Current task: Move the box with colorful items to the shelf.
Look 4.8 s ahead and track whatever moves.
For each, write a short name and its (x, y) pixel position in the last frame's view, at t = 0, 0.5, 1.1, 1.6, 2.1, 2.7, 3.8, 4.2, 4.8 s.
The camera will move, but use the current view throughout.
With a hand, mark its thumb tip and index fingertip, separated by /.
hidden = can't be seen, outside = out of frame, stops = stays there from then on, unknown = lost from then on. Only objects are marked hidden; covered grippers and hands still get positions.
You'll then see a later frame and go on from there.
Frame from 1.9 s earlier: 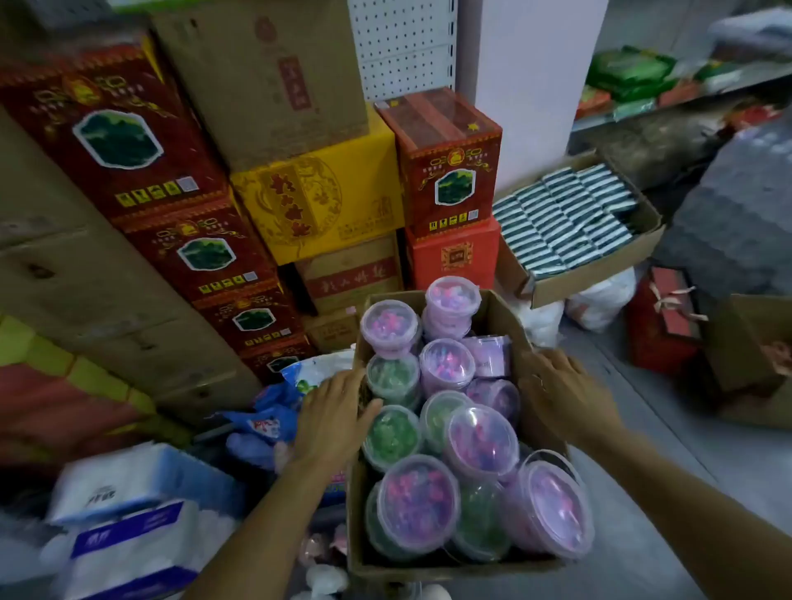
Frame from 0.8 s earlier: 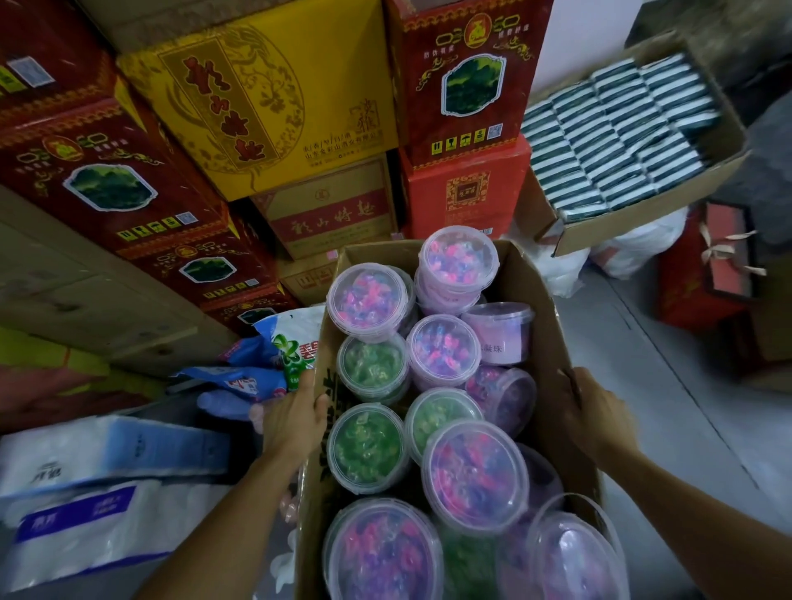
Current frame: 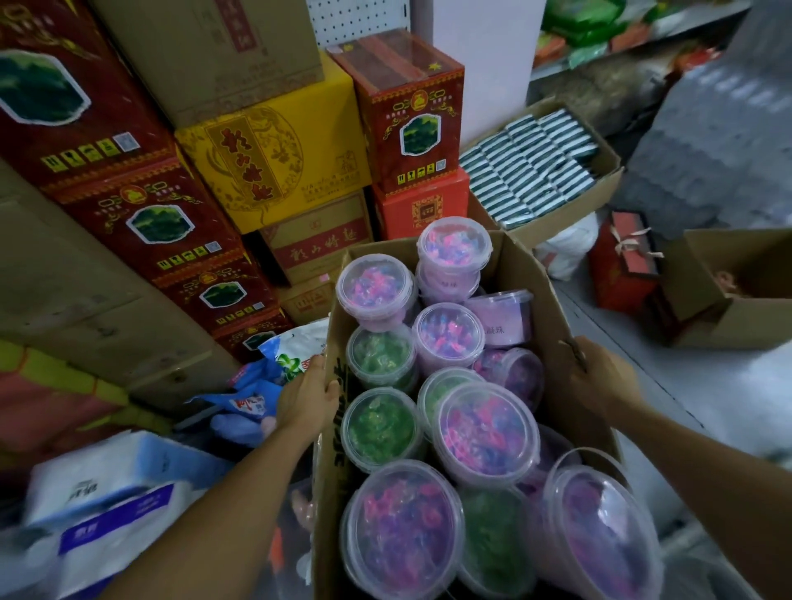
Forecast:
open cardboard box of tubs: (465, 421) outside outside hidden hidden hidden hidden hidden hidden
left hand: (332, 380)/(324, 368) (322, 471)/(320, 449) outside unknown
right hand: (564, 351)/(574, 363) outside unknown

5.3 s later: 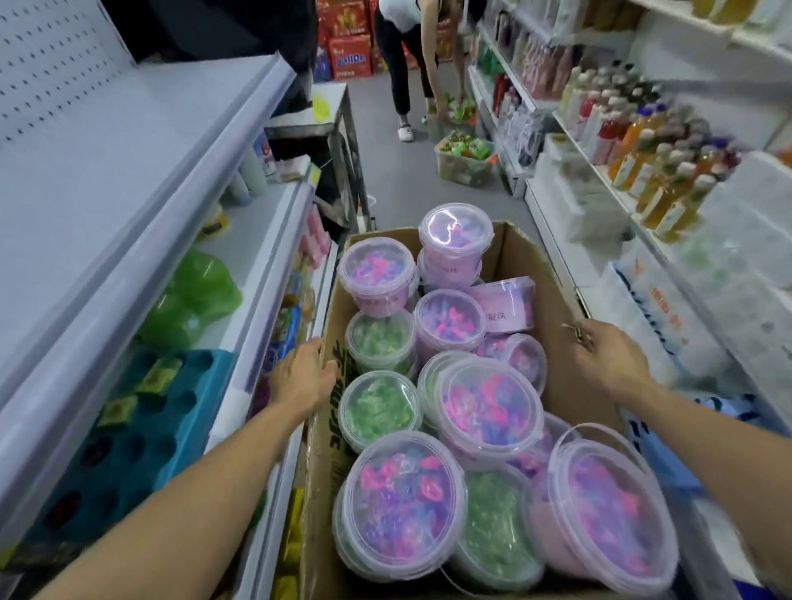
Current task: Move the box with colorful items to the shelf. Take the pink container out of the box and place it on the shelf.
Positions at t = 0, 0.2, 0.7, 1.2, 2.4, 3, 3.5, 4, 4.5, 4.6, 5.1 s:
open cardboard box of tubs: (463, 411) (452, 358) (431, 296) (421, 291) (412, 272) (417, 262) stops
pink lidded tub of laundry pods: (403, 504) (403, 504) (403, 504) (403, 504) (403, 504) (369, 250) (371, 253) (360, 261) (332, 270) (341, 270) (371, 245)
pink lidded tub of laundry pods: (489, 409) (489, 409) (489, 409) (489, 409) (489, 409) (408, 232) (419, 240) (412, 244) (404, 235) (402, 235) (401, 225)
left hand: (331, 360)/(325, 343) (338, 294)/(332, 283) (347, 222)/(343, 219) (351, 223)/(347, 220) (360, 258)/(363, 267) (360, 250)/(359, 259) (360, 252)/(359, 263) (351, 259)/(346, 271) (322, 269)/(314, 282) (332, 269)/(325, 280) (364, 239)/(358, 254)
right hand: (579, 348)/(577, 350) (535, 279)/(532, 276) (479, 212)/(483, 218) (458, 213)/(463, 215) (439, 212)/(451, 216) (423, 220)/(426, 229) (402, 220)/(414, 222) (395, 229)/(408, 223) (402, 210)/(398, 212) (403, 209)/(398, 216) (406, 203)/(404, 207)

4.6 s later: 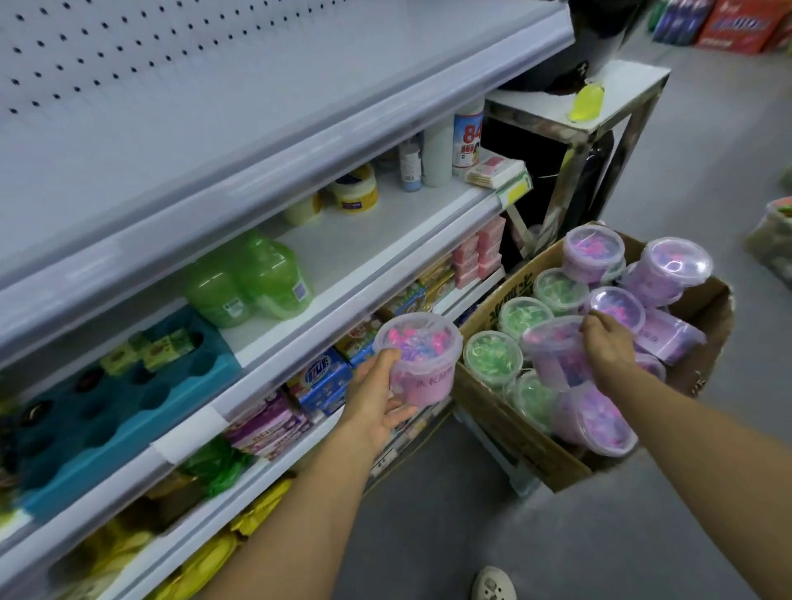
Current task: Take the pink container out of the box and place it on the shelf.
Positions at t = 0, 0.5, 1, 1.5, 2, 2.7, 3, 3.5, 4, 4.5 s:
pink lidded tub of laundry pods: (420, 358) (512, 328) (475, 323) outside hidden hidden hidden hidden outside outside
pink lidded tub of laundry pods: (559, 353) (556, 350) (540, 325) (329, 275) outside outside outside outside outside outside
left hand: (402, 353)/(395, 352) (496, 324)/(482, 331) (456, 325)/(441, 327) outside unknown
right hand: (588, 323)/(577, 320) (604, 310)/(598, 312) (589, 285)/(571, 275) (266, 245)/(255, 246) outside outside outside unknown

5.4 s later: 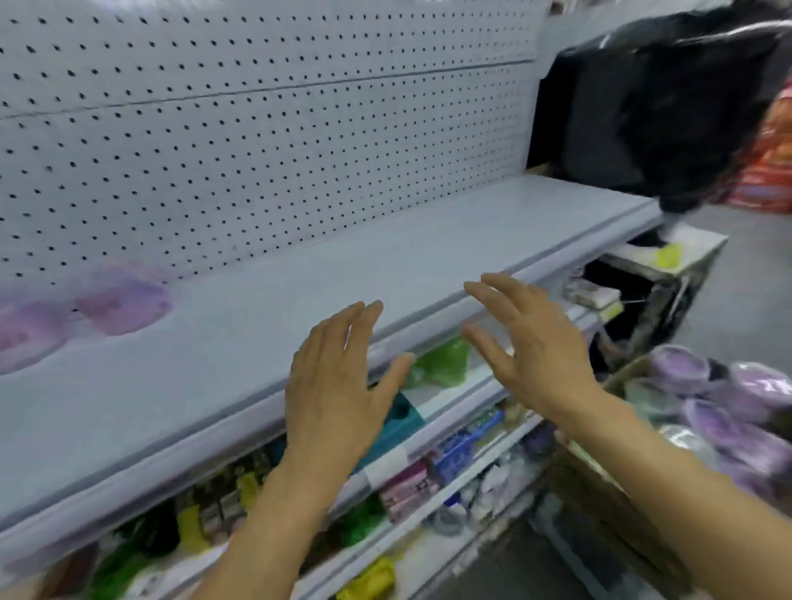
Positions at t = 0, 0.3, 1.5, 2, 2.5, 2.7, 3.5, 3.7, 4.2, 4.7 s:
pink lidded tub with handle: (723, 531) (723, 531) (731, 462) (740, 423) (772, 402) (780, 396) (413, 278) (318, 288) (250, 296) (226, 261)
pink lidded tub of laundry pods: (678, 369) (678, 369) (692, 358) (686, 362) (682, 366) (672, 373) (291, 339) (180, 331) (111, 323) (133, 304)
left hand: (408, 351)/(380, 301) (639, 411)/(604, 371) (680, 364)/(669, 379) (676, 364)/(668, 368) (658, 365)/(653, 369) (645, 370)/(640, 379) (248, 332)/(263, 350) (130, 326)/(151, 345) (57, 316)/(91, 335) (82, 298)/(119, 329)
right hand: (468, 326)/(470, 286) (724, 403)/(725, 367) (746, 461)/(742, 465) (768, 438)/(766, 448) outside outside (440, 252)/(441, 265) (354, 260)/(354, 268) (235, 304)/(238, 280) (247, 251)/(221, 247)

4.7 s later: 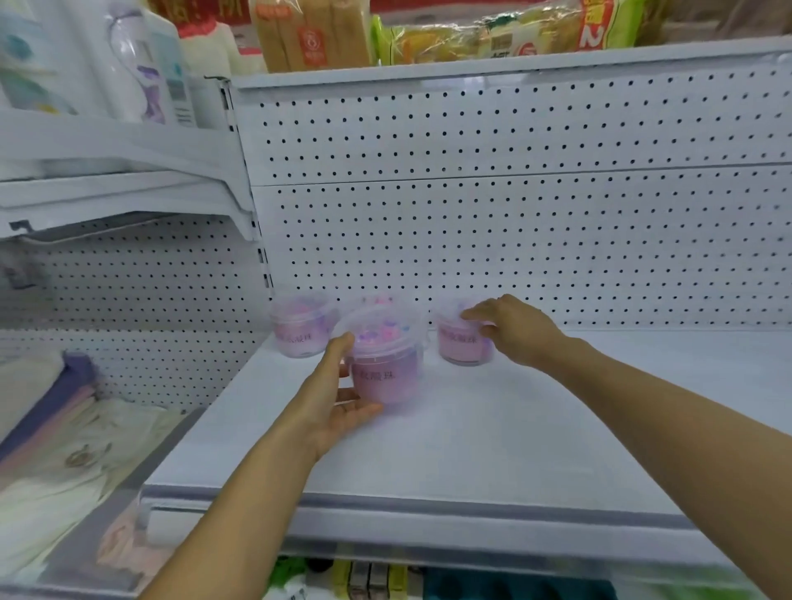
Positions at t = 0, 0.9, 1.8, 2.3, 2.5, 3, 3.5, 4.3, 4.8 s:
pink lidded tub of laundry pods: (384, 354) (571, 348) (557, 329) stops
left hand: (354, 337)/(364, 367) (479, 327)/(473, 304) (498, 326)/(475, 301) (744, 464)/(667, 384) outside outside outside outside outside
right hand: (485, 327)/(463, 314) (612, 316)/(606, 336) (577, 337)/(573, 298) outside outside unknown

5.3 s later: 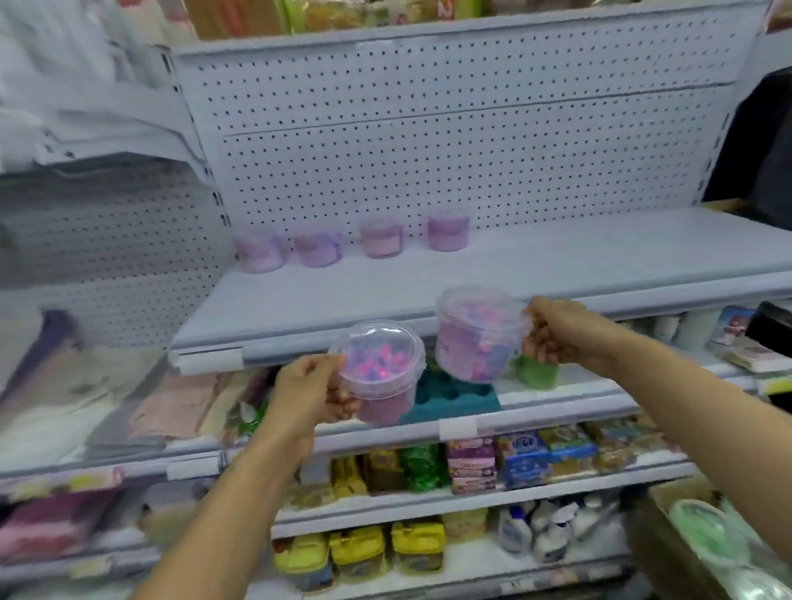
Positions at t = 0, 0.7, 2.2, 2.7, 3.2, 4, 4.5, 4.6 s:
pink lidded tub of laundry pods: (379, 371) (219, 292) (200, 264) (221, 267) (220, 261) hidden hidden hidden
pink lidded tub of laundry pods: (479, 333) (332, 272) (252, 258) (299, 264) (290, 259) hidden hidden hidden
left hand: (342, 357)/(348, 366) (189, 285)/(195, 291) (191, 230)/(202, 247) (227, 267)/(225, 256) (247, 280)/(234, 251) (731, 466)/(702, 417) outside outside
right hand: (524, 311)/(525, 333) (352, 242)/(357, 257) (264, 249)/(262, 232) (317, 268)/(309, 250) (305, 277)/(307, 244) outside outside outside

